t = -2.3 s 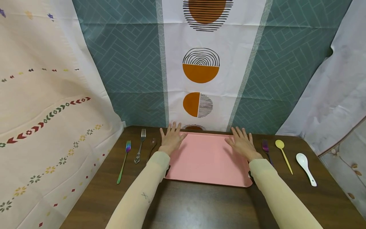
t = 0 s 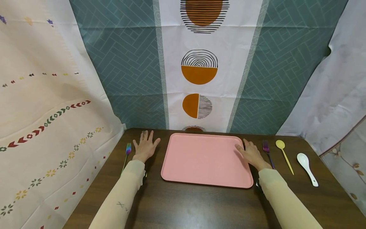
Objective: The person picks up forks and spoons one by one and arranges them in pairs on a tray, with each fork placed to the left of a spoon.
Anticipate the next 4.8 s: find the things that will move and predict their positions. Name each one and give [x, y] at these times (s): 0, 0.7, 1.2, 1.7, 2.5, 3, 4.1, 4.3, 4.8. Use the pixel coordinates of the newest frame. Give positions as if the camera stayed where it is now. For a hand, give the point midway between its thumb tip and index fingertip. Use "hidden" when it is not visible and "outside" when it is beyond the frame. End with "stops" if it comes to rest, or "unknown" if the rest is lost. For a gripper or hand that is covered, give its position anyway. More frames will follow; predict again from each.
right hand: [239, 143] [242, 145] [242, 150] stops

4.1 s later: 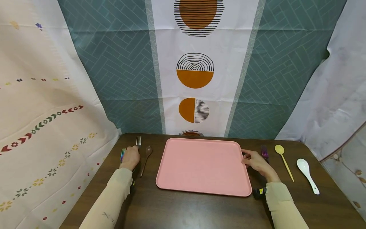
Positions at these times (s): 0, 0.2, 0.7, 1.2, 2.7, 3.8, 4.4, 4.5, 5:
ornate silver fork: [135, 153] [135, 154] [135, 152] [138, 150] [156, 147] [162, 153] [167, 154] [168, 156] [169, 159]
left hand: [134, 153] [134, 154] [135, 151] [138, 147] [156, 143] [166, 147] [169, 150] [170, 152] [171, 155]

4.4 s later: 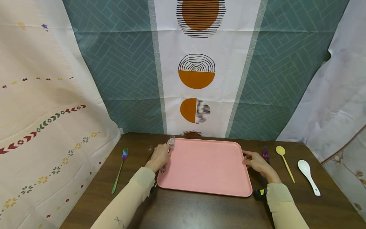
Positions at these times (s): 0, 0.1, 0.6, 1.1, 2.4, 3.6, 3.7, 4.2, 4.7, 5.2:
ornate silver fork: [168, 154] [169, 156] [170, 159] stops
left hand: [170, 150] [171, 152] [172, 155] [173, 156] [172, 157] [168, 148] [168, 147] [163, 146] [158, 145] [154, 146]

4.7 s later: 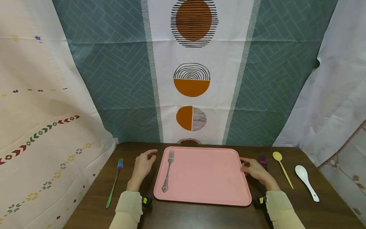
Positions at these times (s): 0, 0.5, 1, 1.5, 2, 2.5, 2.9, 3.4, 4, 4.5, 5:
left hand: [154, 154] [151, 155] [147, 157] [144, 163] [142, 166] [142, 168] [143, 167] [143, 167] [142, 165] [145, 161] [147, 160]

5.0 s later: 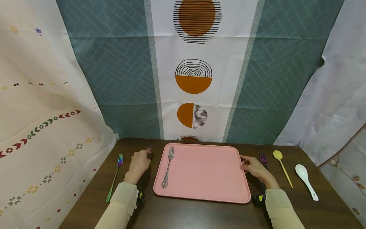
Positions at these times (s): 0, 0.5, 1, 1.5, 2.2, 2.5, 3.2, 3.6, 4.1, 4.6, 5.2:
dark brown wooden spoon: [145, 163] [148, 164] [152, 164] [156, 163] [162, 163] [163, 163] [169, 165] [171, 166] [173, 169] stops
left hand: [147, 157] [150, 157] [155, 157] [159, 157] [163, 159] [163, 158] [169, 161] [172, 163] [174, 164] stops

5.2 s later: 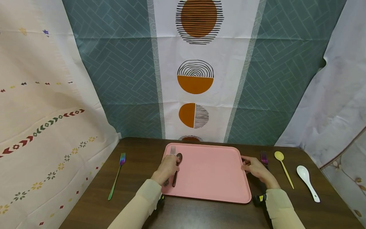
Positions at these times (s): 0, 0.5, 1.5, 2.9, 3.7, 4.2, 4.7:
left hand: [177, 165] [178, 165] [178, 165] [165, 157] [159, 157] [155, 157] [152, 156]

